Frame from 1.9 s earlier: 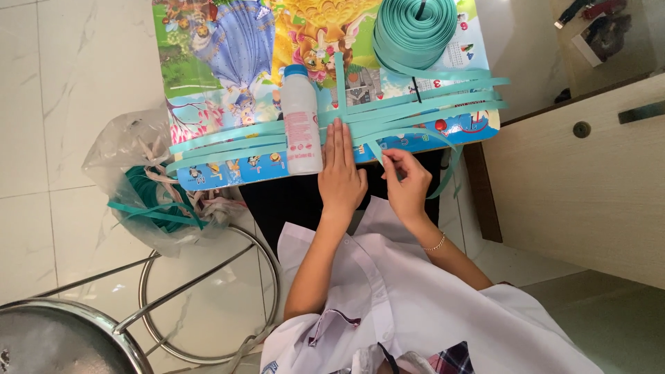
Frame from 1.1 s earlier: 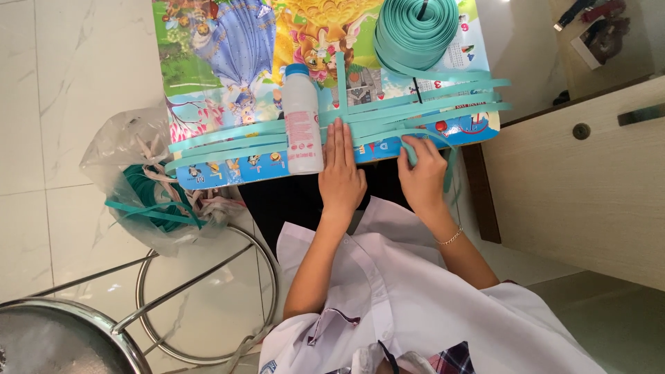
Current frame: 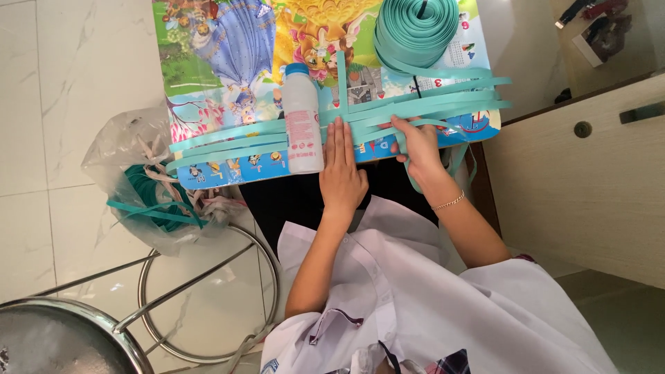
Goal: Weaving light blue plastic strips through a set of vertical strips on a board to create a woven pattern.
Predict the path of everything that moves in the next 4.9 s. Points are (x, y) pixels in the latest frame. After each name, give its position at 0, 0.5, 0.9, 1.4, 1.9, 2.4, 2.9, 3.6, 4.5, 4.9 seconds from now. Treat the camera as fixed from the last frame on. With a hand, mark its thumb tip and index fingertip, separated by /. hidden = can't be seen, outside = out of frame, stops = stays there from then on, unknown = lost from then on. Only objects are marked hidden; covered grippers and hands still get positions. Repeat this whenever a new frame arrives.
long light blue plastic strip: (409, 171) (403, 153) (396, 160) (387, 149) (385, 180) (392, 185) (394, 184) (390, 188) (457, 202) (451, 209)
left hand: (353, 172)/(345, 125) (353, 172)/(346, 125) (355, 170)/(349, 124) (362, 170)/(375, 127) (358, 171)/(375, 130) (345, 172)/(374, 128) (340, 168)/(373, 128) (338, 168)/(373, 128) (350, 166)/(369, 125) (351, 169)/(369, 126)
right hand: (393, 114)/(393, 120) (394, 125)/(394, 122) (391, 128)/(388, 121) (382, 130)/(400, 127) (386, 143)/(392, 145) (389, 107)/(380, 104) (378, 119)/(371, 109) (376, 115)/(371, 118) (512, 182)/(491, 174) (457, 221)/(452, 206)

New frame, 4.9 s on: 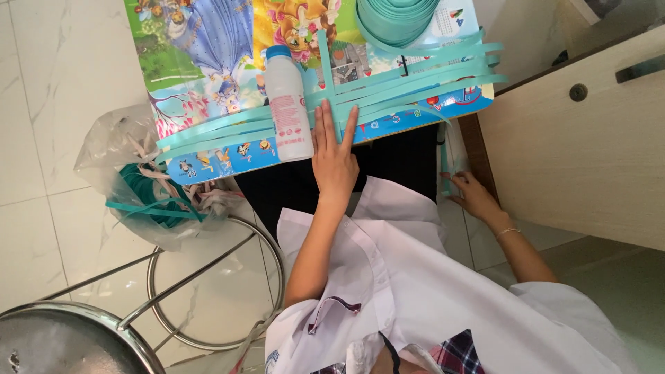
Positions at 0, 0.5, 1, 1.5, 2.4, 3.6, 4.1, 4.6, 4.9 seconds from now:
long light blue plastic strip: (447, 185) (399, 177) (390, 149) (374, 146) (370, 149) (381, 170) stops
right hand: (454, 196)/(448, 182) (407, 191)/(397, 187) (394, 156)/(381, 159) (377, 147)/(364, 150) (373, 152)/(382, 154) (372, 109)/(361, 96) (374, 110)/(367, 102) (370, 114)/(359, 96) (372, 109)/(360, 98)

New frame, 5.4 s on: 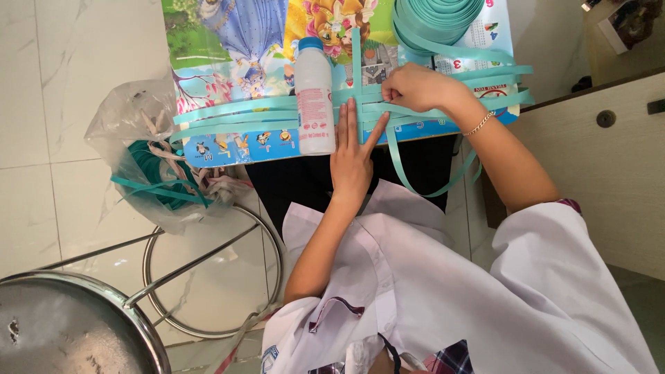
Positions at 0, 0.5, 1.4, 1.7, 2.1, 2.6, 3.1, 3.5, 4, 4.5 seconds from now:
long light blue plastic strip: (400, 172) (383, 171) stops
light blue plastic strip: (369, 90) (369, 90) (369, 90) (369, 90) (359, 92) (359, 92) (360, 87) (361, 73) (363, 79) (359, 66)
left hand: (347, 147)/(385, 112) (359, 152)/(378, 107) (348, 144)/(369, 106) stops
right hand: (393, 99)/(394, 104) (383, 78)/(379, 82) (392, 91)/(372, 90) (389, 95)/(389, 80) (397, 94)/(397, 79) (396, 89)/(395, 75) (402, 75)/(396, 81) (375, 64)/(372, 62) (383, 57)/(385, 67) (386, 42)/(373, 49)

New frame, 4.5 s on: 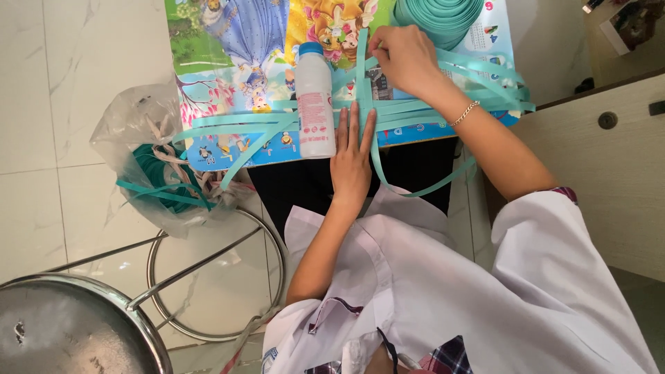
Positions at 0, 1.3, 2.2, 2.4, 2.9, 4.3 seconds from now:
light blue plastic strip: (359, 71) (358, 74) (361, 94) stops
left hand: (347, 149)/(372, 110) (348, 147)/(373, 110) (356, 143)/(375, 108) (357, 147)/(376, 111) (354, 152)/(384, 119) (372, 151)/(356, 109)
right hand: (385, 47)/(373, 54) (369, 64)/(376, 76) (389, 85)/(375, 85) (392, 76)/(374, 82) (383, 76)/(372, 68) (375, 152)/(360, 171)

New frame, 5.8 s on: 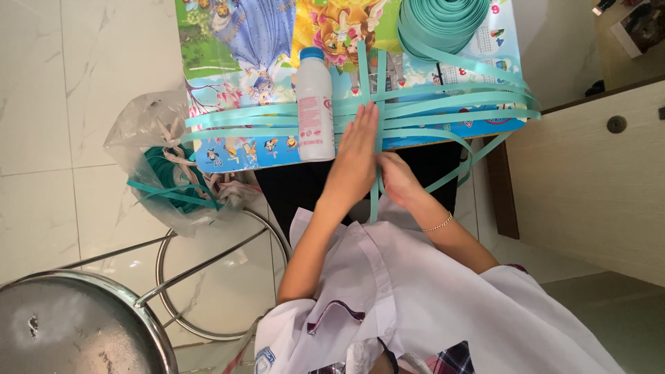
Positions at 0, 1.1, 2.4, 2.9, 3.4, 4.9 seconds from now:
long light blue plastic strip: (381, 182) (375, 180) (391, 175) (387, 175) (380, 173) (379, 163)
left hand: (365, 148)/(379, 108) (358, 123)/(377, 102) (359, 121)/(367, 94) (361, 124)/(365, 105) (352, 122)/(354, 82) (375, 163)/(358, 131)
right hand: (376, 152)/(365, 163) (379, 155)/(373, 162) (370, 92)/(371, 65) (395, 148)/(398, 145) (385, 169)/(373, 171) (385, 164)/(373, 164)

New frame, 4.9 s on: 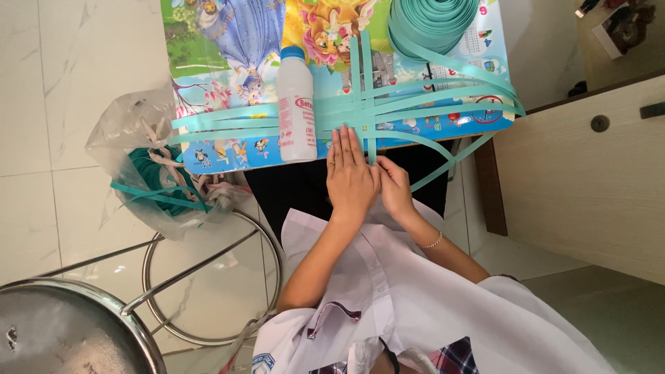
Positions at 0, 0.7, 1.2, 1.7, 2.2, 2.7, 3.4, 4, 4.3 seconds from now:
long light blue plastic strip: (373, 161) (390, 177) stops
left hand: (367, 162)/(350, 129) (374, 159)/(382, 125) (374, 161)/(383, 124) (368, 164)/(373, 126) (367, 162)/(378, 124) (367, 155)/(378, 122) (373, 152)/(370, 120) (367, 124)/(358, 92) (360, 123)/(357, 93)
right hand: (377, 163)/(365, 162) (469, 157)/(449, 159) (518, 132)/(507, 129) (502, 76)/(508, 82) (395, 133)/(394, 116) (376, 106)/(373, 73) (380, 119)/(379, 85) (381, 120)/(382, 87) (372, 116)/(369, 88)

